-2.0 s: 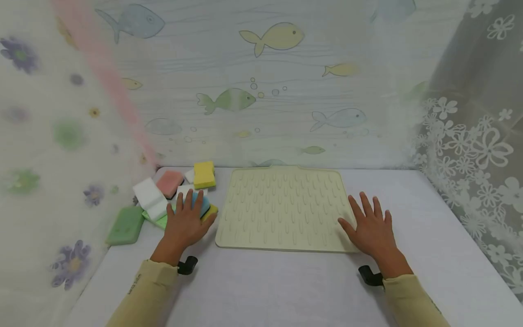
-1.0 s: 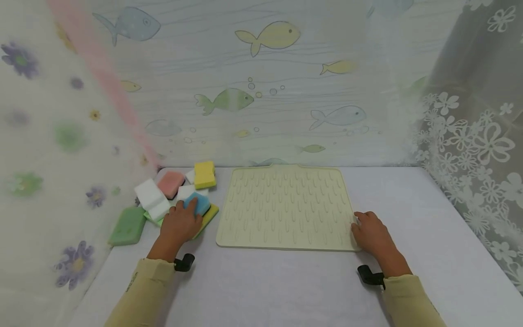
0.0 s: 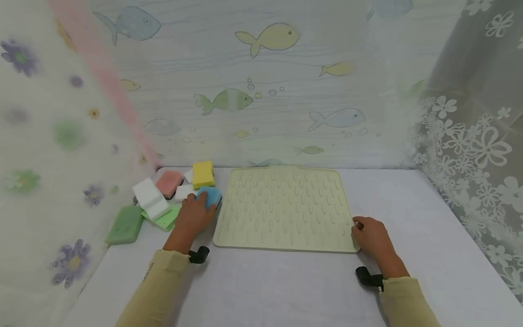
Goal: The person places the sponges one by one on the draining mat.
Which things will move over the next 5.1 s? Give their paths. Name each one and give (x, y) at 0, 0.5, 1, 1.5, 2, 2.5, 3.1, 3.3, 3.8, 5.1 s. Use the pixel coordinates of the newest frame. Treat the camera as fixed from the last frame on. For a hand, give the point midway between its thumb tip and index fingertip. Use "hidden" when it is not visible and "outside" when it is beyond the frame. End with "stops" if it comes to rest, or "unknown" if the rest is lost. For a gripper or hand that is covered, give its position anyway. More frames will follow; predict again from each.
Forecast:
blue sponge: (209, 199) (221, 197) (237, 195) (252, 192) (267, 190) (280, 188) (294, 186) (300, 185) (312, 184) (330, 184)
left hand: (207, 198) (222, 196) (236, 192) (251, 188) (267, 186) (279, 183) (293, 181) (298, 180) (310, 179) (327, 177)

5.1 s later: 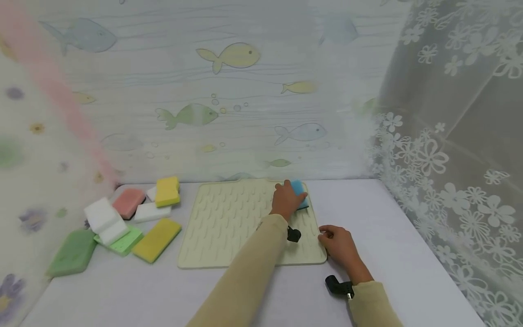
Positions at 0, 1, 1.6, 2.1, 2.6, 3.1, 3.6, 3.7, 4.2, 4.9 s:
left hand: (295, 188) (297, 190) (291, 189) (283, 190) (271, 197) (251, 203) (229, 208) (225, 209) (203, 212) (175, 219)

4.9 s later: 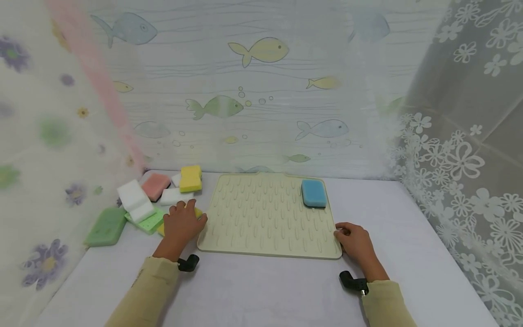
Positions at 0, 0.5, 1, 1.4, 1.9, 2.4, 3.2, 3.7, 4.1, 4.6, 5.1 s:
yellow sponge with green backing: (179, 223) (179, 220) (180, 218) (183, 218) (192, 216) (206, 211) (234, 202) (246, 201) (259, 200) (272, 198) (281, 197)
left hand: (197, 208) (188, 214) (185, 217) (185, 216) (191, 210) (205, 204) (233, 195) (245, 194) (258, 192) (271, 191) (280, 190)

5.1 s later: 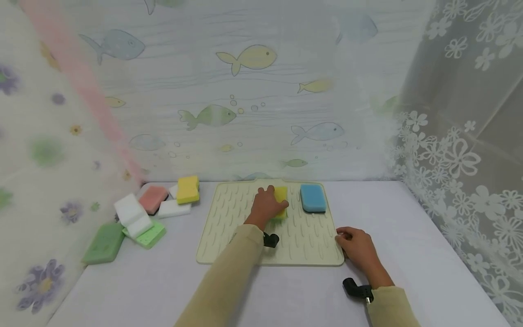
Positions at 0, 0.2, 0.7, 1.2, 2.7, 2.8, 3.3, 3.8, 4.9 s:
yellow sponge with green backing: (278, 203) (280, 201) (285, 199) stops
left hand: (277, 195) (280, 193) (285, 192) (288, 192) (285, 192) (284, 192) (271, 192) (252, 192) (220, 190)

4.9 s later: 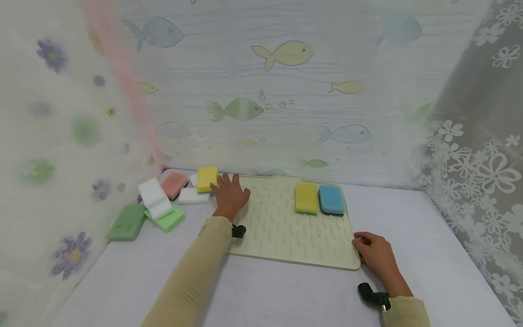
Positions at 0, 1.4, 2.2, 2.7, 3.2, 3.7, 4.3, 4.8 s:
thick bright yellow sponge: (208, 179) (208, 179) (207, 178) (209, 178) (214, 177) (223, 177) (233, 180) (243, 184)
left hand: (239, 182) (216, 177) (215, 181) (219, 181) (223, 180) (232, 182) (242, 186) (251, 191)

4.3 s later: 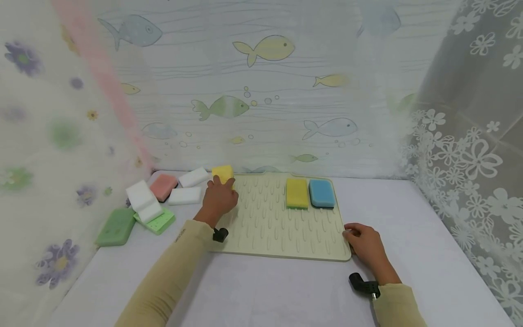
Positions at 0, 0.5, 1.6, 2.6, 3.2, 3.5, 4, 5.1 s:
thick bright yellow sponge: (222, 179) (232, 183) (266, 197) (297, 208) (312, 215) (318, 217) (325, 219) (328, 221)
left hand: (232, 184) (241, 189) (277, 208) (308, 220) (324, 227) (330, 230) (337, 234) (338, 235)

